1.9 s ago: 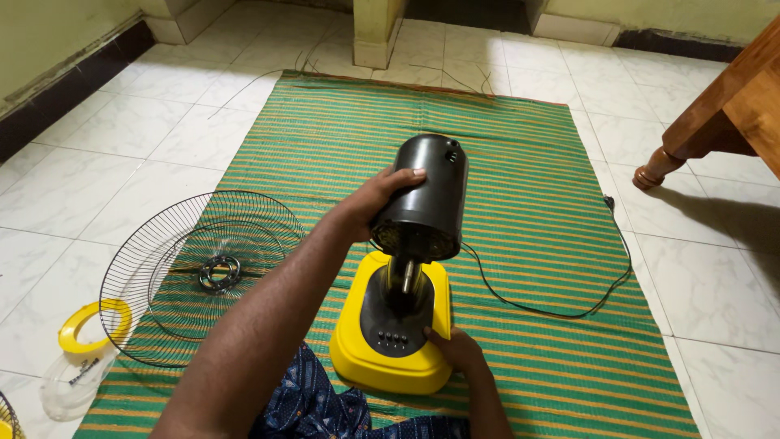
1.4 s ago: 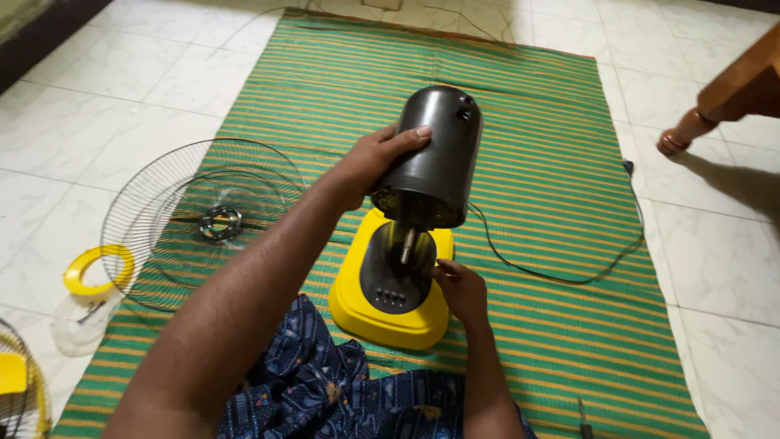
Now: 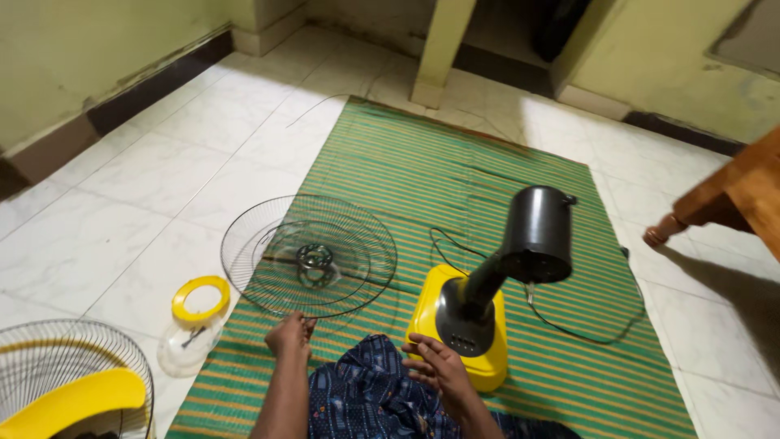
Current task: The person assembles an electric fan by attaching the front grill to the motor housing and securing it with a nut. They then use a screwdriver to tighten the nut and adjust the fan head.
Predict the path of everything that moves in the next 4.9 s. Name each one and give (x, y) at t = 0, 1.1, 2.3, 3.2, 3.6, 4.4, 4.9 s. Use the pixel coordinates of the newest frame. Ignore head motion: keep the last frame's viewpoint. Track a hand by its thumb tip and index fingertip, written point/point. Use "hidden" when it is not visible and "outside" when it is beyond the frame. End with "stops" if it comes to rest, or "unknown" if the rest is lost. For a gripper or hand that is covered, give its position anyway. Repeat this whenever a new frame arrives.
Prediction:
black wire fan grill: (312, 257) (422, 362) (503, 328) (501, 290) (498, 282) (501, 269) (501, 268)
left hand: (298, 313)/(298, 320) (244, 414)/(249, 397) (341, 348)/(349, 324) (377, 282)/(384, 271) (376, 273)/(382, 263) (379, 266)/(386, 255) (380, 264)/(389, 256)
right hand: (423, 343)/(413, 335) outside/(563, 379) (670, 391)/(625, 367) (632, 345)/(609, 327) (626, 337)/(607, 320) (620, 323)/(611, 306) (620, 321)/(609, 306)

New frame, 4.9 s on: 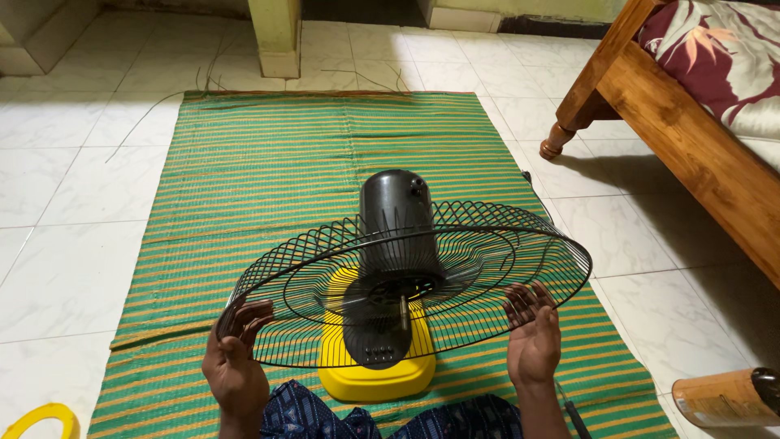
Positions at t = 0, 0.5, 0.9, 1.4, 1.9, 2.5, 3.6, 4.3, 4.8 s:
black wire fan grill: (402, 283) (401, 278) (397, 281) (407, 286) (412, 296) (417, 297) (418, 297) (416, 296) (415, 310)
left hand: (223, 338)/(248, 305) (216, 326)/(238, 283) (214, 312)/(226, 286) (391, 288)/(413, 298) (395, 286)/(417, 286) (402, 283)/(421, 284) (404, 281)/(411, 297) (407, 289)/(414, 295) (409, 295)/(415, 298)
right hand: (548, 307)/(535, 284) (541, 303)/(528, 279) (527, 300)/(518, 285) (535, 302)/(527, 292) (455, 326)/(434, 335) (416, 310)/(417, 323) (402, 297)/(430, 311) (402, 292)/(423, 308) (424, 306)/(423, 307)

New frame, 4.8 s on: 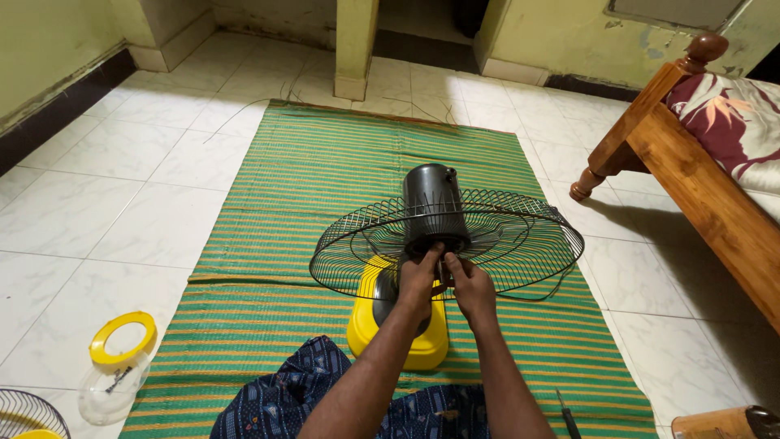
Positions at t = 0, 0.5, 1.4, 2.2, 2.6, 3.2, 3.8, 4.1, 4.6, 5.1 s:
black plastic ring nut: hidden hidden outside outside outside (226, 391) (401, 332) (397, 331) (396, 321) (400, 317)
left hand: (438, 246)/(442, 253) (439, 247)/(442, 262) (325, 298)/(336, 300) outside outside (229, 407)/(217, 395) (380, 353)/(384, 343) (382, 346)/(384, 335) (381, 336)/(386, 323) (388, 340)/(390, 326)
right hand: (449, 255)/(446, 264) (452, 262)/(449, 264) (376, 290)/(372, 286) (162, 413)/(154, 394) (182, 398)/(178, 380) (268, 378)/(262, 355) (384, 353)/(407, 312) (380, 355)/(410, 305) (385, 350)/(410, 301) (386, 346)/(411, 300)

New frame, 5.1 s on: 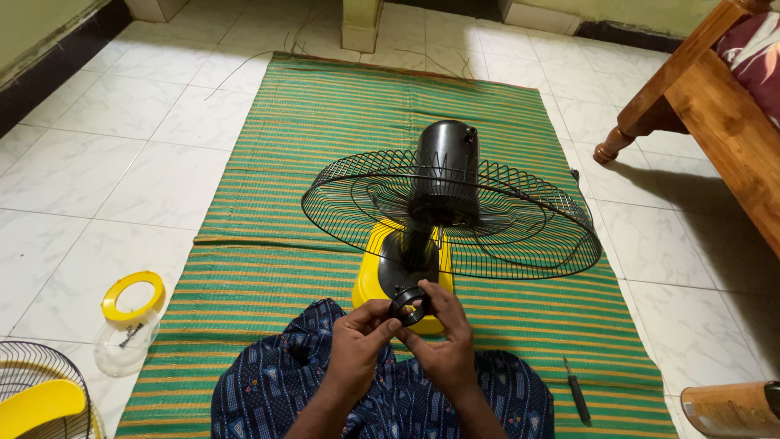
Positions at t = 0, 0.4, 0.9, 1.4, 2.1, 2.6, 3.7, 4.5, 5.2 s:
black plastic ring nut: (411, 305) (413, 307) (465, 305) (458, 292) (439, 263) hidden (451, 261) stops
left hand: (397, 322)/(400, 307) (409, 328)/(409, 313) (403, 294)/(410, 290) (403, 272)/(408, 271) (424, 214)/(439, 239) (423, 206)/(451, 219) (428, 202)/(440, 229) (428, 205)/(457, 218) (425, 209)/(440, 212)
right hand: (395, 330)/(423, 282) (394, 331)/(422, 284) (478, 299)/(470, 284) (465, 271)/(446, 271) (441, 238)/(429, 248) (440, 238)/(434, 257) stops

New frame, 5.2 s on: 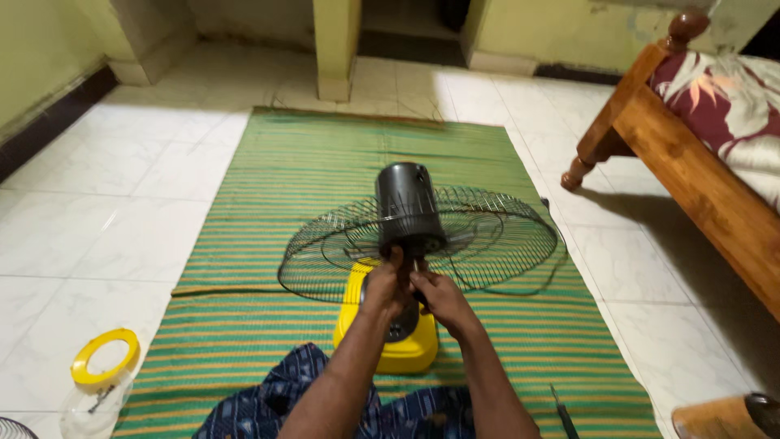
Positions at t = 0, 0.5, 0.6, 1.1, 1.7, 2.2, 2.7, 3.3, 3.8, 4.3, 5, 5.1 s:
black plastic ring nut: (420, 294) (417, 297) (420, 295) (421, 293) (422, 293) (423, 293) (439, 298) (445, 296) (432, 277) (418, 269) stops
right hand: (414, 274)/(410, 290) (414, 274)/(410, 291) (415, 272)/(411, 289) (413, 271)/(411, 290) (414, 273)/(412, 290) (416, 273)/(414, 292) (444, 275)/(433, 293) (454, 280)/(452, 270) (417, 287)/(437, 263) (402, 278)/(424, 255) (401, 272)/(421, 256) (401, 272)/(422, 255)

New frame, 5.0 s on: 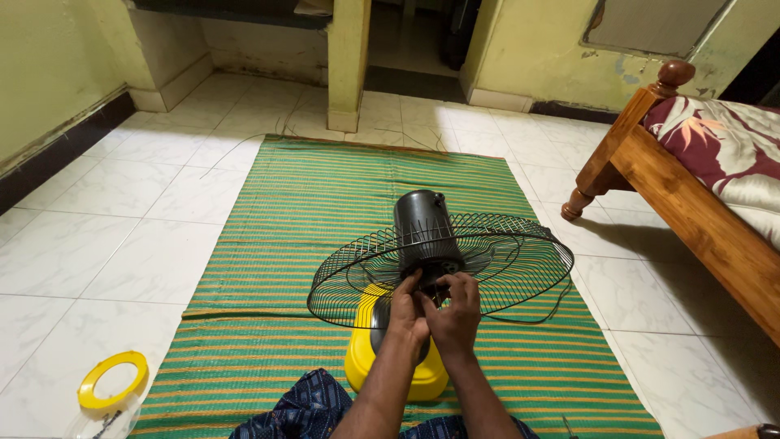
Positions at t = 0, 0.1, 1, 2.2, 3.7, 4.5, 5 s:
left hand: (417, 272)/(429, 269) (417, 271)/(428, 268) (416, 272)/(426, 269) (421, 276)/(439, 280) (423, 274)/(437, 278) (428, 289)/(439, 303) (445, 298)/(448, 305)
right hand: (422, 295)/(443, 279) (422, 294)/(443, 278) (420, 287)/(445, 274) (437, 291)/(444, 301) (435, 285)/(430, 294) (449, 272)/(439, 290) (451, 266)/(445, 295)

